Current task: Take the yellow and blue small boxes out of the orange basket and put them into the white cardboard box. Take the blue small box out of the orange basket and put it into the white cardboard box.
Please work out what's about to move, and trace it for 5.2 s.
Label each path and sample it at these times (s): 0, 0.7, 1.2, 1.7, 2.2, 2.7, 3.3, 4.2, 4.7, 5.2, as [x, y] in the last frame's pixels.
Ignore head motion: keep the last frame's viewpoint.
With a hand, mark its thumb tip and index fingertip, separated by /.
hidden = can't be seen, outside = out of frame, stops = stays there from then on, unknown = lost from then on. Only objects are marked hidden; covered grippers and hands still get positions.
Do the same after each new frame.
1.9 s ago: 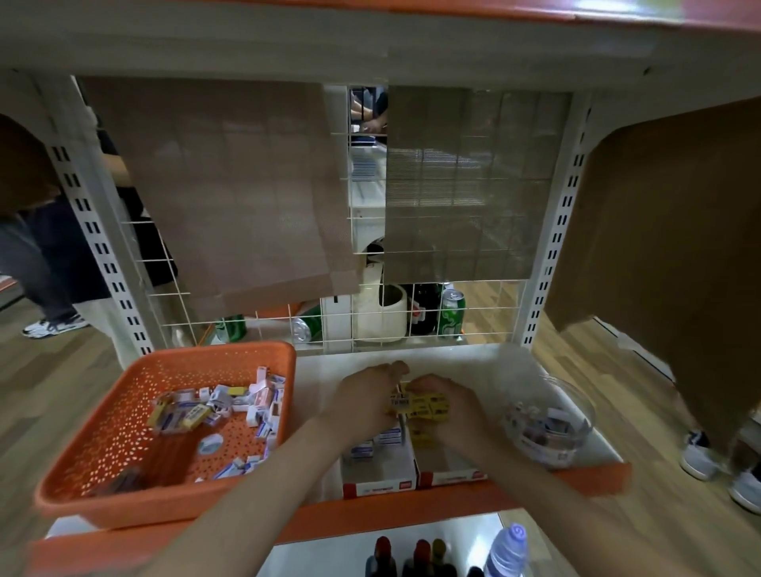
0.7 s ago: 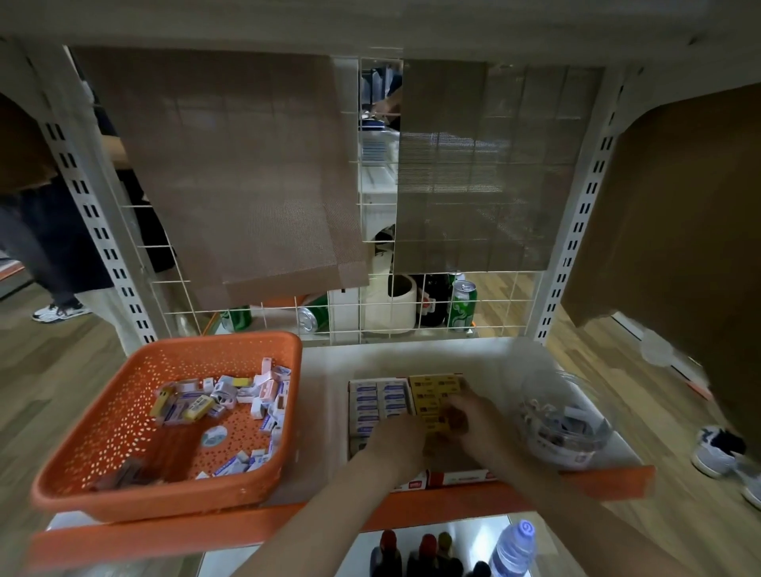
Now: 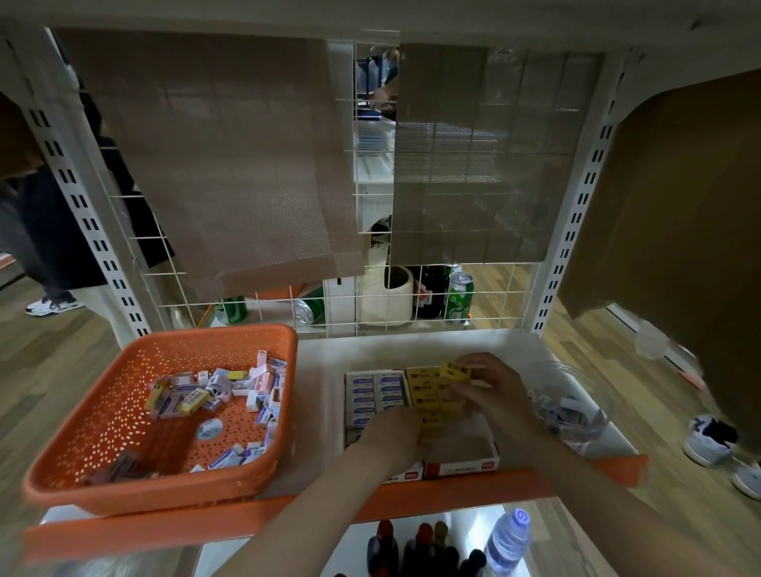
small yellow box: [455, 374] [443, 385] [441, 403] hidden hidden hidden hidden hidden [455, 407] [455, 407]
small blue and white box: hidden hidden hidden hidden hidden hidden hidden [211, 400] [333, 383] [391, 391]
small white box with dark label: hidden hidden hidden hidden hidden hidden hidden [267, 372] [449, 372] [579, 394]
left hand: [428, 436]/[411, 433] [429, 436]/[413, 435] [429, 436]/[413, 431] [428, 438]/[410, 436] [355, 382]/[344, 393] [149, 394]/[152, 396] [131, 451]/[149, 445] [202, 408]/[218, 392] [324, 393]/[335, 379] [389, 397]/[396, 376]
right hand: [451, 385]/[455, 368] [434, 399]/[438, 379] [444, 419]/[424, 397] [437, 417]/[422, 405] [404, 386]/[400, 382] [313, 386]/[304, 383] [207, 462]/[196, 460] [272, 387]/[261, 370] [450, 386]/[446, 370] [575, 412]/[561, 389]

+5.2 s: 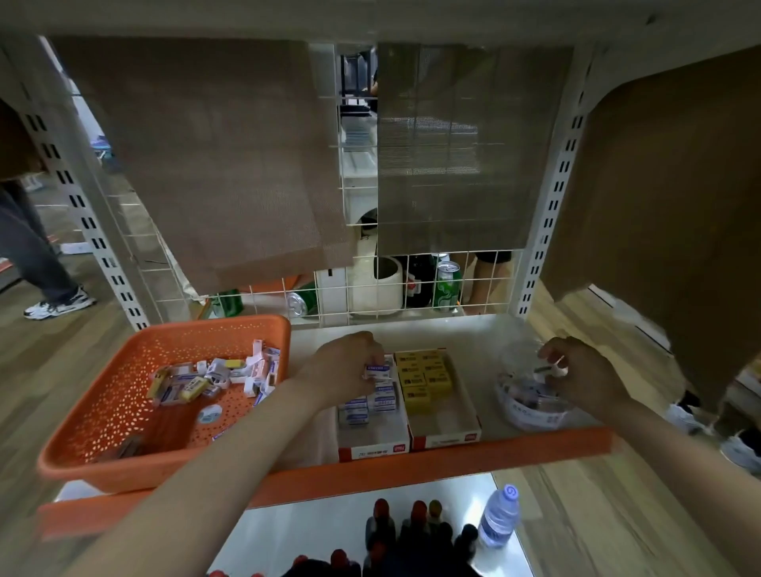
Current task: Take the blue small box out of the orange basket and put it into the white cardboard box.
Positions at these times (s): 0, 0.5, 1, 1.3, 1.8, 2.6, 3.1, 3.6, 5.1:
small blue and white box: [378, 371] [368, 372] [359, 370] [373, 366] [359, 401] [348, 397] hidden hidden hidden
small blue and white box: hidden hidden hidden hidden [224, 434] [224, 434] [224, 434] [227, 434] [220, 380]
left hand: [376, 376]/[383, 357] [367, 380]/[373, 362] [357, 379]/[362, 356] [333, 372]/[338, 355] [338, 425]/[343, 398] [342, 405]/[346, 378] [183, 373]/[195, 364] [135, 406]/[154, 399] [167, 410]/[162, 404]
right hand: [551, 386]/[538, 364] [385, 396]/[383, 366] [371, 379]/[373, 363] [368, 381]/[370, 365] [356, 403]/[351, 390] [341, 398]/[339, 385] [241, 401]/[228, 392] [238, 415]/[233, 415] [224, 384]/[217, 373]

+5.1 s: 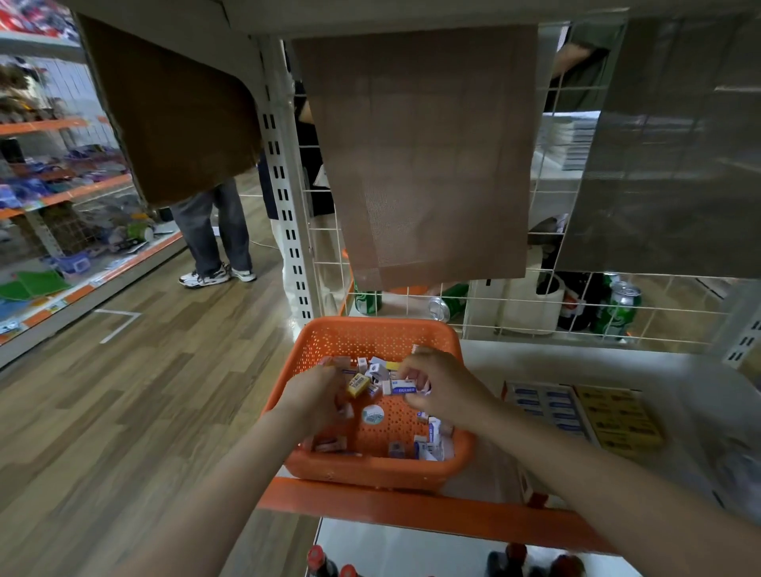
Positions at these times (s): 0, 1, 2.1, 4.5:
small blue and white box: [403, 387] [589, 454] hidden hidden
small blue and white box: [346, 409] [515, 403] [512, 404] hidden
left hand: [347, 405]/[341, 398] [519, 405]/[521, 385] [523, 404]/[522, 386] [340, 412]/[346, 402]
right hand: [405, 391]/[397, 378] [587, 464]/[588, 449] [555, 447]/[556, 428] [376, 426]/[405, 422]

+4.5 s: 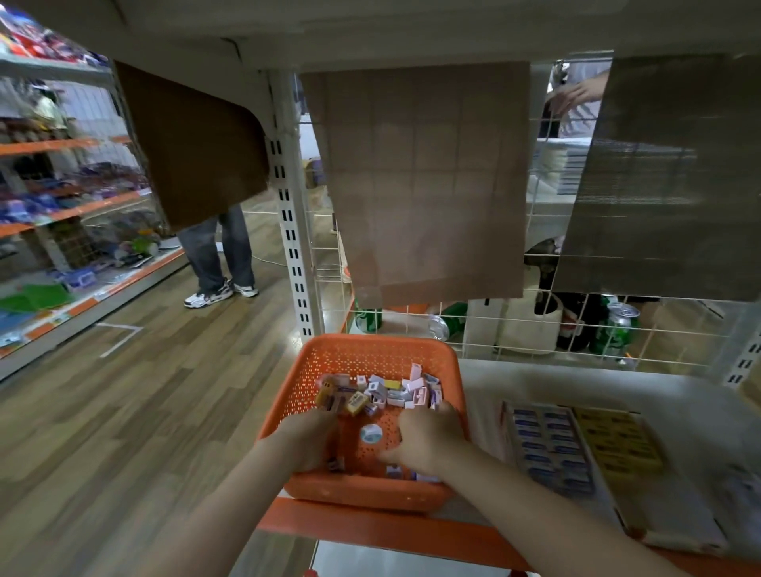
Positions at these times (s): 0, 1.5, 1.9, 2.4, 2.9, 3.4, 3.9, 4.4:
small blue and white box: hidden [499, 411] [636, 440] [632, 440] [608, 424] [589, 474] [582, 475] [574, 482]
small white box with blue label: hidden [572, 414] outside outside stops
left hand: [338, 431]/[344, 422] [510, 413]/[512, 398] [652, 447]/[645, 426] [655, 447]/[645, 424] [603, 429]/[600, 416] [514, 410]/[520, 385] [497, 405]/[503, 383] [496, 410]/[502, 393]
right hand: [374, 446]/[404, 443] [582, 435]/[584, 421] outside [667, 478]/[666, 437] [607, 435]/[615, 424] [589, 477]/[571, 456] [573, 472]/[560, 455] [565, 470]/[564, 466]

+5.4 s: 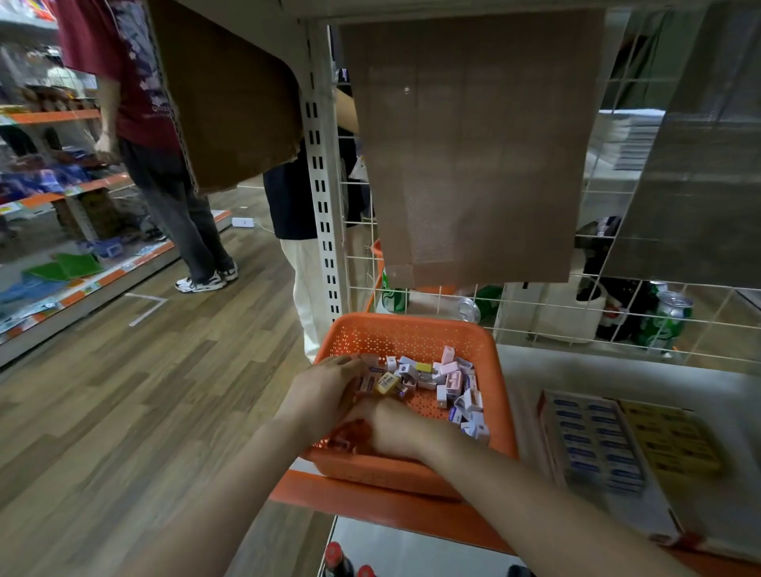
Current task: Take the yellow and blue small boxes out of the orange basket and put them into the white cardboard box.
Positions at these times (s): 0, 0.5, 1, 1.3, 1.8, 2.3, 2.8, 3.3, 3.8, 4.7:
small pink box: hidden [369, 434] [408, 404] [424, 389] [509, 378] [698, 418] outside hidden hidden hidden
small pink box: hidden hidden hidden [379, 404] [468, 384] [627, 406] [744, 454] [749, 453] outside hidden
left hand: [361, 377]/[374, 359] [356, 381]/[374, 362] [363, 415]/[361, 403] [385, 410]/[375, 411] [472, 405]/[474, 361] [618, 409]/[657, 387] [739, 459]/[756, 437] [749, 464]/outside [673, 444]/[659, 426] [408, 394]/[408, 386]
right hand: [357, 437]/[328, 427] [370, 435]/[355, 430] [401, 414]/[391, 398] [419, 398]/[404, 387] [504, 389]/[487, 367] [684, 428]/[680, 408] outside [759, 479]/[746, 439] outside [462, 417]/[452, 405]

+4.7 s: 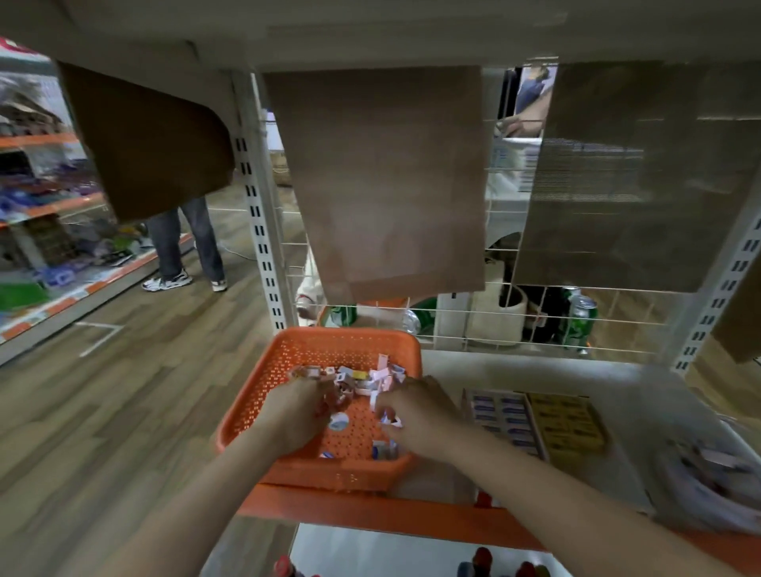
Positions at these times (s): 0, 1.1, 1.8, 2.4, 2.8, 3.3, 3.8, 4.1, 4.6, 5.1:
small blue and white box: hidden [362, 406] [508, 400] [505, 480] [495, 474] [499, 476] [499, 476] [499, 476] hidden hidden
small blue and white box: hidden [336, 418] [412, 392] [466, 410] [471, 411] [471, 414] [496, 407] [531, 428] [503, 467] hidden
left hand: [336, 399]/[338, 392] [330, 417]/[336, 409] [409, 397]/[411, 382] [464, 409]/[464, 397] [468, 412]/[466, 398] [470, 413]/[468, 401] [490, 419]/[490, 397] [485, 417]/[490, 393] [480, 411]/[488, 390] [470, 402]/[480, 383]
right hand: [383, 415]/[376, 406] [358, 408]/[349, 383] [500, 409]/[489, 394] [506, 470]/[495, 456] [496, 466]/[489, 466] [492, 437]/[502, 431] [509, 418]/[516, 407] [514, 442]/[517, 424] [491, 464]/[482, 448] [480, 457]/[493, 455]

